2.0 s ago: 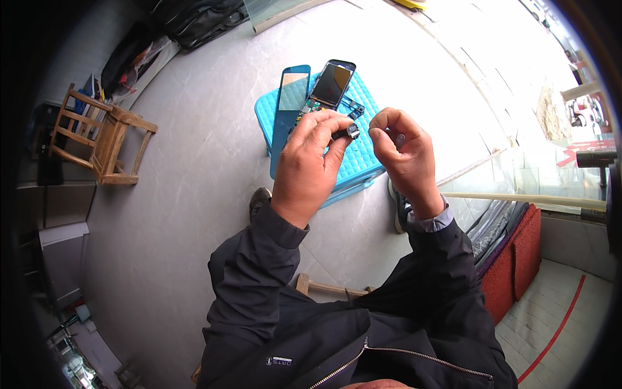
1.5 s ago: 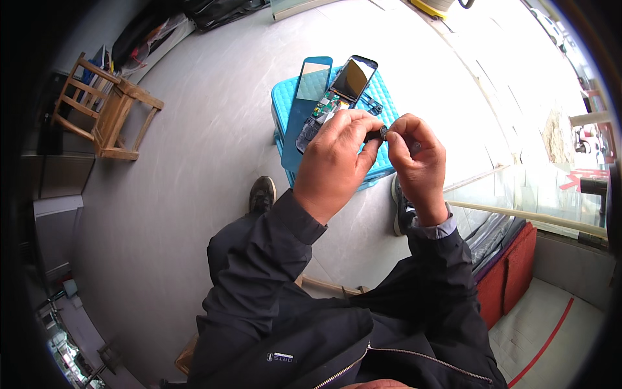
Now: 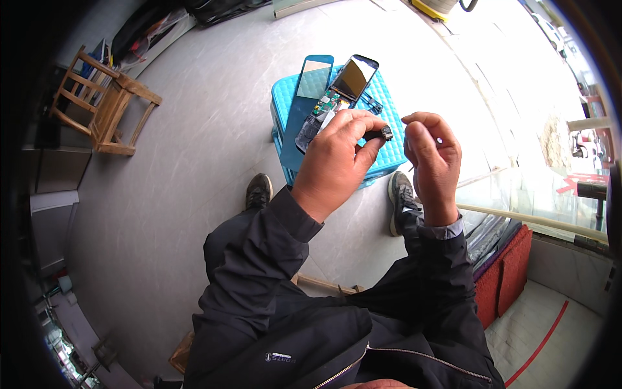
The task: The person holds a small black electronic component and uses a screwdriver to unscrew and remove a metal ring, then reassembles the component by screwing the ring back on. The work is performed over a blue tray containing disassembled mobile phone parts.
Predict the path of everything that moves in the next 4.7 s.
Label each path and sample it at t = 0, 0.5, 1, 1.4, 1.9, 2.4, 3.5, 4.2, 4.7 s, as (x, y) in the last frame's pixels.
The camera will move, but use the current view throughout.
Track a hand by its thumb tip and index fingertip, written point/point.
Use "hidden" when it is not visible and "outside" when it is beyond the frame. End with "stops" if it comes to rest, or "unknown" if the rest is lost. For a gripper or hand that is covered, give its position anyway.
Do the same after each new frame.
black ring-shaped plastic housing: (374, 135) (385, 150) (390, 156) (390, 156) (390, 156) (379, 146) (370, 140) (370, 143) hidden
small black lens module with circuit board: (387, 133) (397, 152) (403, 158) (403, 159) (402, 158) (392, 146) (381, 140) (381, 143) hidden
clear-handled screwdriver: (436, 144) (451, 160) (451, 161) (449, 160) (447, 160) (437, 149) (427, 141) (426, 144) (418, 145)
left hand: (380, 141)/(384, 125) (390, 157)/(396, 145) (398, 165)/(402, 151) (397, 166)/(403, 151) (396, 165)/(402, 150) (385, 152)/(389, 141) (375, 146)/(378, 134) (373, 149)/(377, 136) unknown
right hand: (414, 127)/(405, 122) (516, 150)/(497, 127) (503, 147)/(481, 122) (501, 149)/(476, 126) (492, 147)/(464, 123) (472, 140)/(441, 124) (421, 133)/(428, 111) (413, 141)/(424, 125) (412, 139)/(424, 123)

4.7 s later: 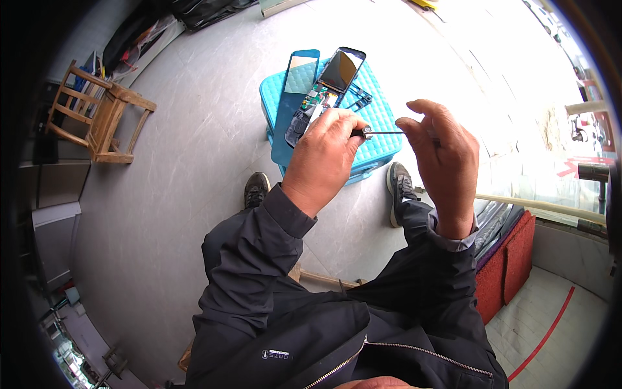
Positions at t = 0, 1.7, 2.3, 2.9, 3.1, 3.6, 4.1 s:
small black lens module with circuit board: hidden (359, 115) (363, 117) (379, 131) (384, 127) stops
clear-handled screwdriver: (406, 132) (428, 103) (421, 133) (422, 177) (421, 191) stops
right hand: (400, 127)/(410, 109) (453, 109)/(447, 88) (436, 109)/(425, 94) (377, 137)/(379, 124) (394, 131)/(388, 121) (394, 138)/(386, 113) (392, 137)/(385, 119)

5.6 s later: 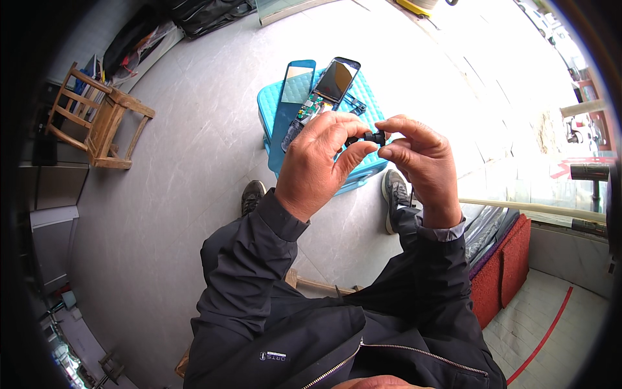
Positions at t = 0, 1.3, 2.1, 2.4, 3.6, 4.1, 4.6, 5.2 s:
left hand: (375, 151)/(363, 131) (376, 152)/(370, 130) (366, 151)/(373, 134) (367, 151)/(374, 135) (377, 158)/(376, 135) (374, 157)/(374, 139) (368, 154)/(367, 132) (366, 150)/(367, 129)
right hand: (382, 152)/(379, 126) (384, 150)/(379, 130) (388, 131)/(376, 147) (389, 129)/(379, 153) (394, 136)/(376, 133) (390, 141)/(371, 132) (391, 150)/(386, 128) (385, 149)/(383, 127)

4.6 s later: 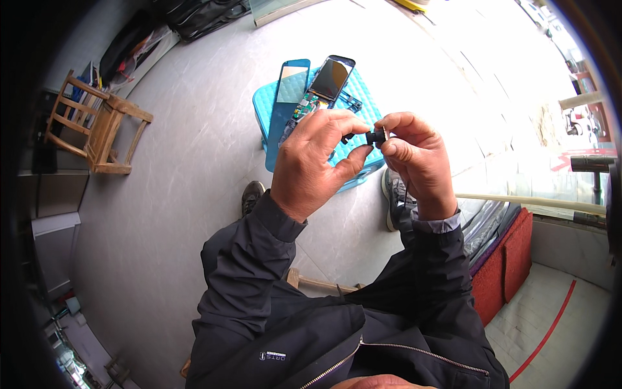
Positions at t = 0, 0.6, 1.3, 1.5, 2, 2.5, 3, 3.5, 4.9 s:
black ring-shaped plastic housing: (347, 138) (347, 136) (351, 124) (352, 124) (356, 125) (357, 130) (355, 129) (360, 132) (355, 136)
small black lens module with circuit board: (376, 137) (373, 136) (376, 127) (375, 127) (378, 126) (375, 132) (371, 131) (368, 133) (358, 136)
left hand: (364, 151)/(362, 129) (361, 148)/(362, 127) (357, 135)/(353, 106) (358, 136)/(354, 106) (359, 138)/(359, 107) (363, 145)/(365, 114) (362, 144)/(362, 118) (355, 137)/(357, 118) (346, 146)/(349, 116)
right hand: (387, 147)/(381, 124) (380, 146)/(378, 124) (380, 140)/(380, 120) (378, 139)/(378, 120) (382, 139)/(383, 115) (374, 144)/(376, 120) (369, 147)/(371, 122) (363, 149)/(369, 121) (368, 147)/(376, 133)

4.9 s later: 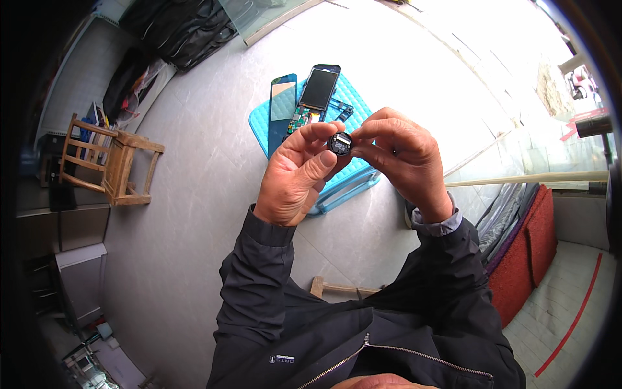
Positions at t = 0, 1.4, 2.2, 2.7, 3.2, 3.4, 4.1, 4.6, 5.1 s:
left hand: (330, 156)/(329, 126) (346, 163)/(342, 132) (348, 157)/(341, 126) (349, 164)/(345, 130) (349, 161)/(343, 128) (349, 161)/(345, 128) (334, 152)/(331, 119) (335, 152)/(331, 121) (335, 155)/(333, 125)
right hand: (353, 152)/(356, 137) (356, 152)/(362, 147) (360, 149)/(367, 143) (356, 150)/(361, 143) (358, 147)/(366, 143) (360, 146)/(361, 142) (385, 130)/(377, 119) (380, 137)/(372, 128) (367, 147)/(365, 138)

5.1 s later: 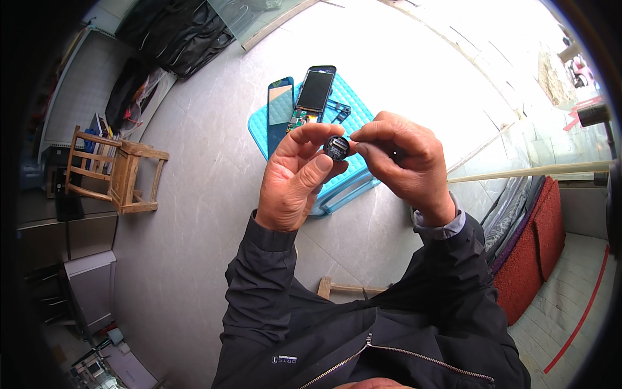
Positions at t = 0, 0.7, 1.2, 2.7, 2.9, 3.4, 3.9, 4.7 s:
left hand: (328, 159)/(326, 128) (340, 167)/(334, 131) (342, 168)/(335, 132) (331, 158)/(333, 132) (333, 161)/(336, 130) (332, 165)/(336, 134) (337, 168)/(336, 135) (336, 169)/(333, 135)
right hand: (361, 148)/(358, 139) (351, 156)/(359, 150) (352, 154)/(361, 151) (366, 149)/(355, 140) (374, 140)/(361, 132) (372, 147)/(360, 140) (357, 159)/(362, 153) (350, 156)/(359, 156)

